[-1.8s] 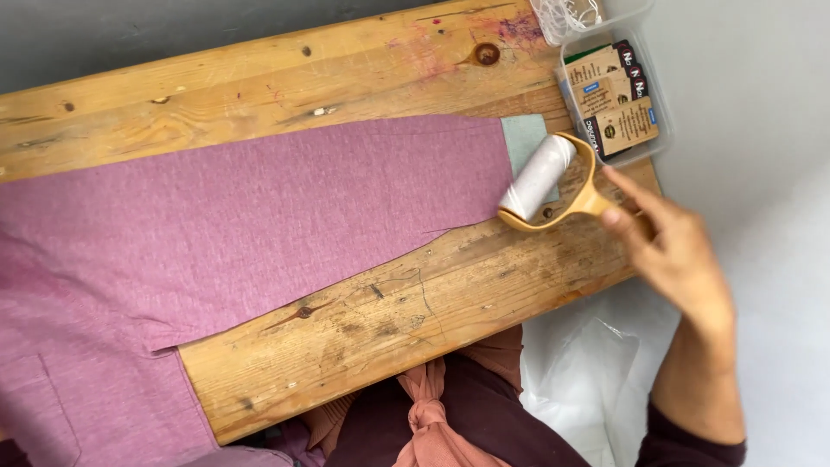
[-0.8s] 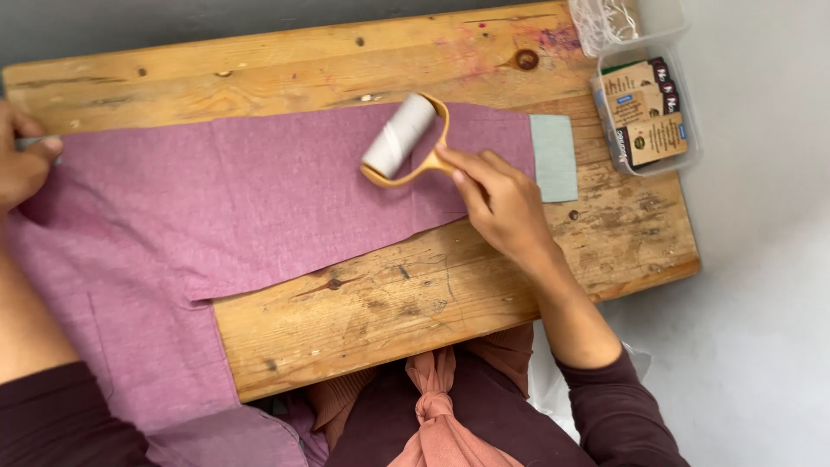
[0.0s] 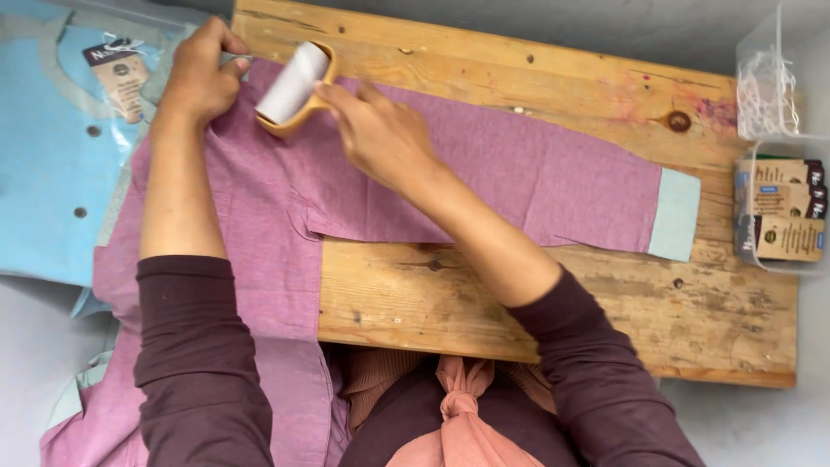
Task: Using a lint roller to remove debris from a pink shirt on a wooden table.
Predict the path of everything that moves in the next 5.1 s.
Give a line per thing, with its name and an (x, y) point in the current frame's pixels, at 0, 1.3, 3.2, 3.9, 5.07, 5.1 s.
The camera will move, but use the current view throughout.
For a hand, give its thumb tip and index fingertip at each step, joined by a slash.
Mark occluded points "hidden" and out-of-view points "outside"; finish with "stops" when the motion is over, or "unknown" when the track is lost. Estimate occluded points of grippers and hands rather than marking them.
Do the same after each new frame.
yellow-handled lint roller: (303, 93) (405, 157) (811, 212) stops
pink long-sleeved shirt with grey trim: (292, 214) (296, 192) (414, 309) (311, 368) (560, 330) (567, 324)
left hand: (244, 60)/(236, 53) (243, 54)/(235, 47) (364, 281)/(350, 277) (568, 409)/(574, 412) (545, 294)/(536, 281) (517, 307)/(501, 292)
right hand: (337, 115)/(321, 90) (436, 172)/(415, 156) (623, 343)/(629, 358) (499, 329)/(477, 320) (739, 206)/(731, 219) (785, 211)/(770, 214)

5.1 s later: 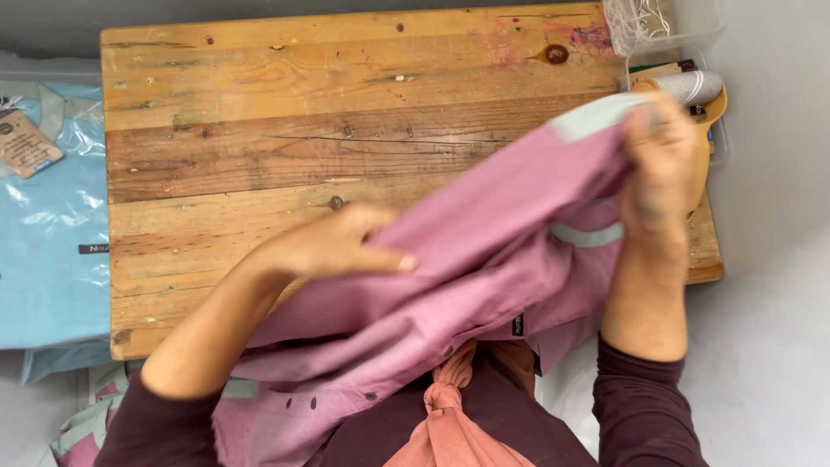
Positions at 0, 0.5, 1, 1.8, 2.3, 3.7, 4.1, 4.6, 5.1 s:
yellow-handled lint roller: (698, 114) (698, 114) (698, 114) (698, 114) (613, 31) (217, 179) (537, 177) (221, 127) (580, 126)
pink long-sleeved shirt with grey trim: (467, 272) (521, 356) (493, 218) (516, 222) (505, 224) (508, 215) (491, 223) (505, 194) (505, 233)
left hand: (410, 267)/(402, 257) (296, 363)/(304, 358) (144, 160)/(127, 143) (111, 177)/(84, 153) (96, 173)/(100, 174) (103, 162)/(98, 172) (105, 162)/(101, 174) (100, 160)/(100, 174) (103, 167)/(103, 178)
right hand: (629, 116)/(626, 124) (785, 281)/(775, 279) (634, 87)/(652, 56) (709, 136)/(717, 169) (663, 62)/(648, 57) (260, 188)/(232, 177) (602, 188)/(569, 168) (259, 126)/(235, 118) (637, 130)/(617, 117)

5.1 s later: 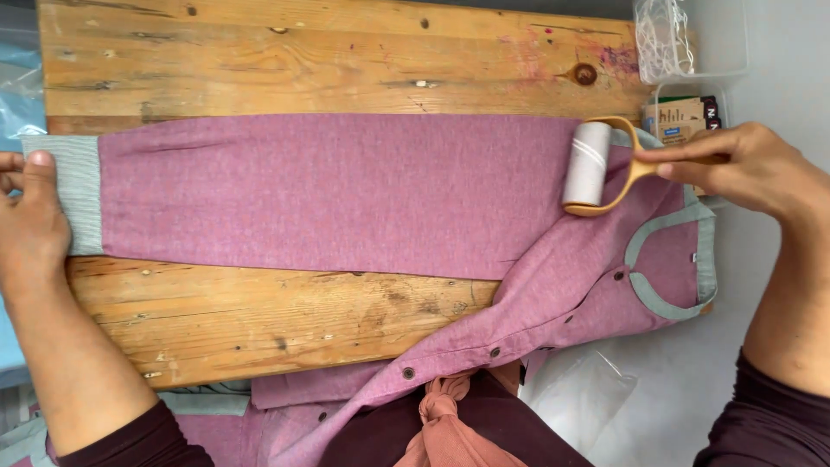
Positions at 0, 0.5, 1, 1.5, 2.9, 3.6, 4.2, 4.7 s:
yellow-handled lint roller: (612, 166) (474, 142) (378, 223) (555, 244) (148, 159) (563, 161) (584, 169) (233, 199)
pink long-sleeved shirt with grey trim: (499, 246) (490, 246) hidden hidden (499, 212) (499, 244) (493, 251) (501, 228)
right hand: (662, 172)/(641, 154) (521, 165)/(500, 141) (429, 244)/(406, 225) (602, 262)/(569, 239) (190, 154)/(161, 147) (604, 166)/(583, 150) (622, 184)/(605, 158) (287, 220)/(249, 193)

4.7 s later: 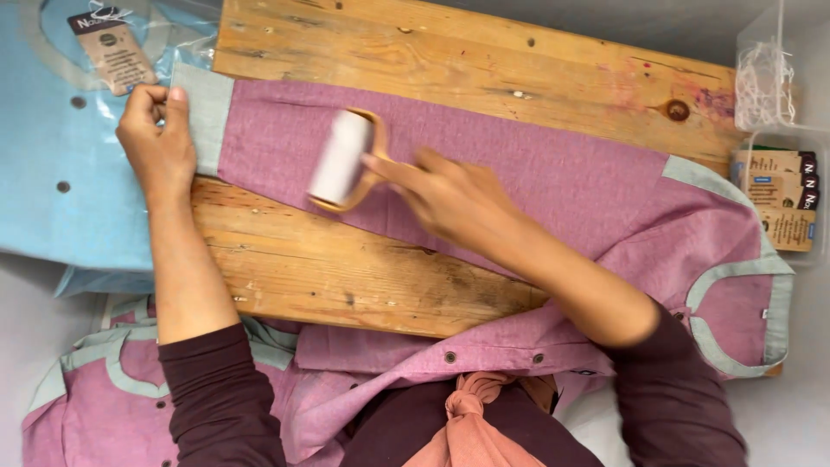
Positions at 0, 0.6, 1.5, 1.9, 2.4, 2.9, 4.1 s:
yellow-handled lint roller: (355, 162) (506, 224) (585, 248) (378, 135) (499, 146) (380, 118) (392, 199)
pink long-sleeved shirt with grey trim: (571, 246) (559, 267) (561, 268) (575, 246) (563, 259) (567, 248) (577, 255)
right hand: (395, 189)/(370, 159) (556, 253)/(524, 223) (637, 272)/(599, 246) (415, 153)/(393, 129) (537, 163)/(517, 146) (419, 138)/(390, 119) (447, 222)/(435, 204)

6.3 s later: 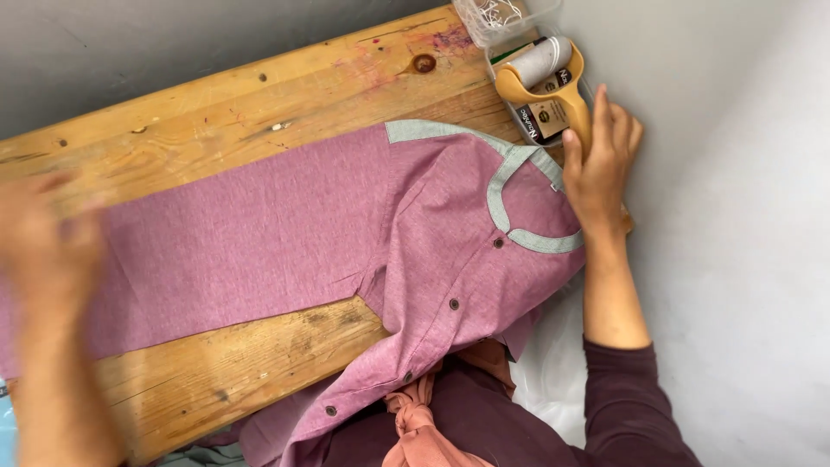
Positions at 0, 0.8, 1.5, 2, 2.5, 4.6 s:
pink long-sleeved shirt with grey trim: (383, 259) (228, 379) (356, 356) (294, 245) (311, 247) (329, 268)
left hand: (138, 190)/(124, 165) (53, 403)/(43, 400) outside (9, 209)/outside (290, 401)/(292, 386) outside
right hand: (570, 132)/(599, 93) (492, 345)/(479, 331) unknown

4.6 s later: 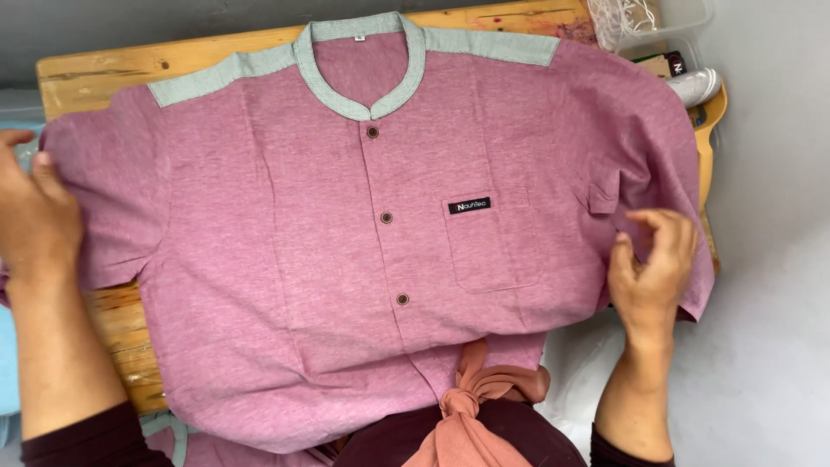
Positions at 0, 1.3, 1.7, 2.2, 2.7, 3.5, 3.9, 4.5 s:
yellow-handled lint roller: (703, 117) (734, 37) (256, 129) (312, 119) (313, 62) (400, 97) (439, 45) (542, 145)
pink long-sleeved shirt with grey trim: (383, 246) (394, 229) (390, 236) stops
left hand: (40, 159)/(32, 136) (126, 122)/(112, 111) (134, 95)/(125, 105) (141, 97)/(122, 105) (139, 99)/(122, 106) (135, 98)/(115, 106) stops
right hand: (629, 236)/(634, 219) (726, 77)/(767, 37) (301, 144)/(286, 122) (341, 108)/(321, 106) (368, 70)/(332, 49) (444, 132)/(424, 96) (466, 85)/(458, 47) (566, 177)/(555, 143)

